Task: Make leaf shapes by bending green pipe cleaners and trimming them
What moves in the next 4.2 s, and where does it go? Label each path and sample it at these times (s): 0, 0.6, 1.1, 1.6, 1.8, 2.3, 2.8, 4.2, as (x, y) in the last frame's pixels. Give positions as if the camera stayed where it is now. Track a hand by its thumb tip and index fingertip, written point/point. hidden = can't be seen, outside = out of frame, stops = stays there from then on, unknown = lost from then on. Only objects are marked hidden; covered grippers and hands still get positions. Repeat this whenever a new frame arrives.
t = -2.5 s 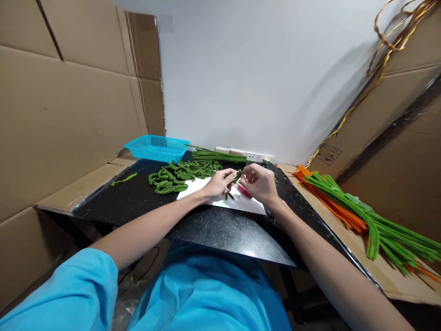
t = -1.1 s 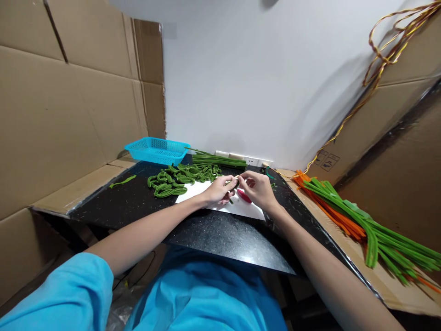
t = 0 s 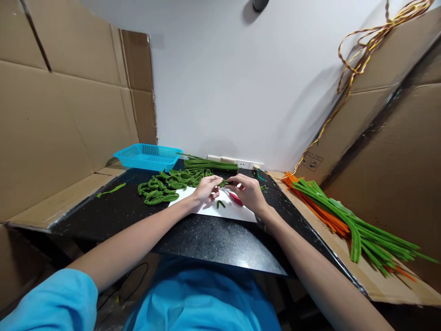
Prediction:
right hand: (225, 184)/(225, 184) (227, 180)/(227, 183) (230, 175)/(230, 178) (226, 184)/(229, 182) (227, 183)/(229, 183) (227, 182)/(228, 181) (228, 177)/(229, 180) (225, 183)/(225, 181)

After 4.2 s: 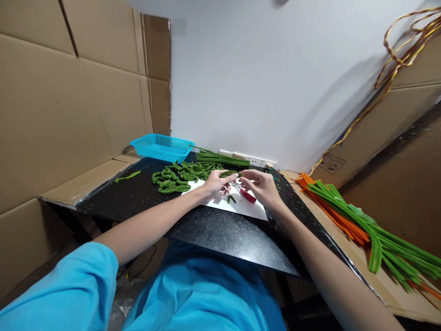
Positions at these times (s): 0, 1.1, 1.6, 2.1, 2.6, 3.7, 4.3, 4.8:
green pipe cleaner leaf: (232, 174) (239, 176) (239, 176) (240, 178) (240, 179) (242, 180) (234, 181) (235, 181)
left hand: (239, 174)/(238, 178) (240, 176)/(240, 182) (239, 175)/(240, 179) (243, 177)/(235, 185) (243, 177)/(239, 184) (245, 179)/(236, 186) (247, 183)/(243, 188) (242, 181)/(243, 186)
right hand: (240, 178)/(239, 176) (240, 178)/(241, 180) (244, 178)/(240, 179) (245, 179)/(239, 178) (243, 177)/(239, 183) (246, 183)/(241, 183) (243, 178)/(244, 189) (241, 177)/(243, 186)

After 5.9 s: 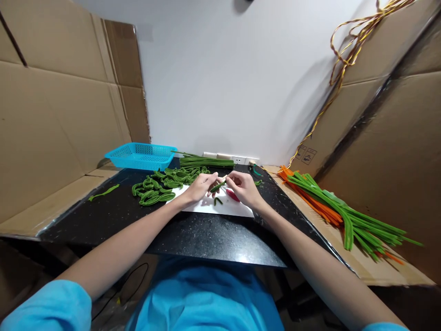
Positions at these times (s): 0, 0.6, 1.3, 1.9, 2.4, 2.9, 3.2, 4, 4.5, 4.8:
green pipe cleaner leaf: (218, 186) (225, 181) (220, 181) (224, 182) (215, 179) (220, 180) (224, 177) (225, 179) stops
left hand: (220, 175)/(223, 189) (227, 180)/(220, 188) (226, 182)/(223, 186) (229, 181)/(222, 187) (225, 183)/(222, 182) (226, 179)/(222, 184) (225, 175)/(222, 183) (230, 184)/(225, 194) (229, 184)/(225, 194) (226, 185)/(222, 195)
right hand: (224, 179)/(228, 186) (227, 180)/(229, 186) (222, 173)/(232, 185) (225, 182)/(228, 188) (221, 175)/(229, 187) (222, 178)/(228, 185) (229, 171)/(231, 182) (226, 171)/(236, 185) (223, 176)/(236, 187) (223, 180)/(234, 190)

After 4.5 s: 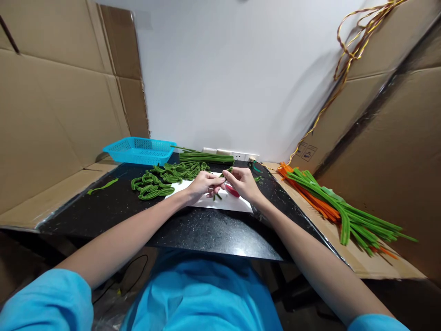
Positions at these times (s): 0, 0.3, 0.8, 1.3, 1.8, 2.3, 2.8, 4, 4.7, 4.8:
left hand: (228, 179)/(224, 189) (226, 180)/(221, 190) (228, 178)/(226, 189) (228, 176)/(225, 187) (228, 175)/(224, 185) (224, 172)/(223, 181) (227, 169)/(220, 179) (232, 182)/(223, 186) (228, 175)/(224, 180) (228, 175)/(224, 175)
right hand: (222, 171)/(235, 183) (223, 175)/(233, 186) (223, 172)/(228, 185) (224, 173)/(221, 180) (227, 179)/(228, 183) (228, 173)/(228, 177) (231, 168)/(230, 178) (234, 175)/(228, 180) (231, 173)/(225, 171) (232, 172)/(226, 169)

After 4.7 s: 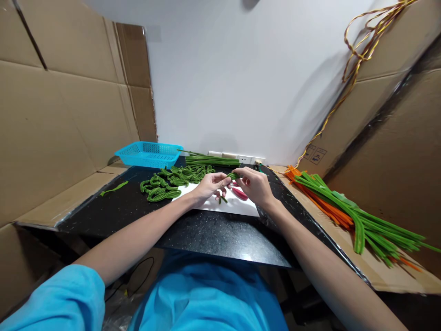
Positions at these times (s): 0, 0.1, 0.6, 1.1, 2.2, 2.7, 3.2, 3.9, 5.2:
green pipe cleaner leaf: (233, 176) (232, 174) (226, 166) (227, 171) (233, 172) (235, 171) (231, 178) stops
left hand: (234, 178)/(230, 183) (234, 178)/(230, 179) (225, 170)/(222, 173) (225, 172)/(224, 176) (230, 178)/(228, 180) (227, 178)/(225, 182) (227, 175)/(226, 175) (235, 183)/(228, 179) (229, 185)/(225, 189)
right hand: (237, 177)/(231, 175) (237, 176)/(232, 172) (238, 173)/(235, 174) (230, 180)/(226, 169) (237, 174)/(234, 173) (239, 172)/(237, 171) (234, 177)/(229, 174) (236, 177)/(230, 175) (237, 181)/(237, 185)

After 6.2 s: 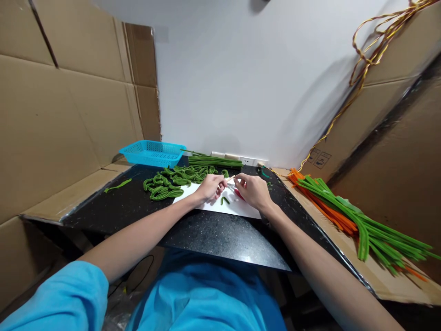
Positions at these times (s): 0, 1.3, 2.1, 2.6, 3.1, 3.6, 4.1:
green pipe cleaner leaf: (225, 174) hidden (217, 185) stops
red-handled pliers: (238, 192) (235, 189) (245, 170) (265, 166) (264, 168) (258, 163) (253, 180)
left hand: (227, 177)/(226, 178) (228, 179)/(227, 181) (223, 186)/(219, 192) unknown
right hand: (235, 180)/(234, 181) (233, 192)/(234, 193) (247, 177)/(250, 180) (272, 167)/(262, 170) (270, 165)/(268, 165) (256, 167)/(258, 169) (247, 187)/(249, 187)

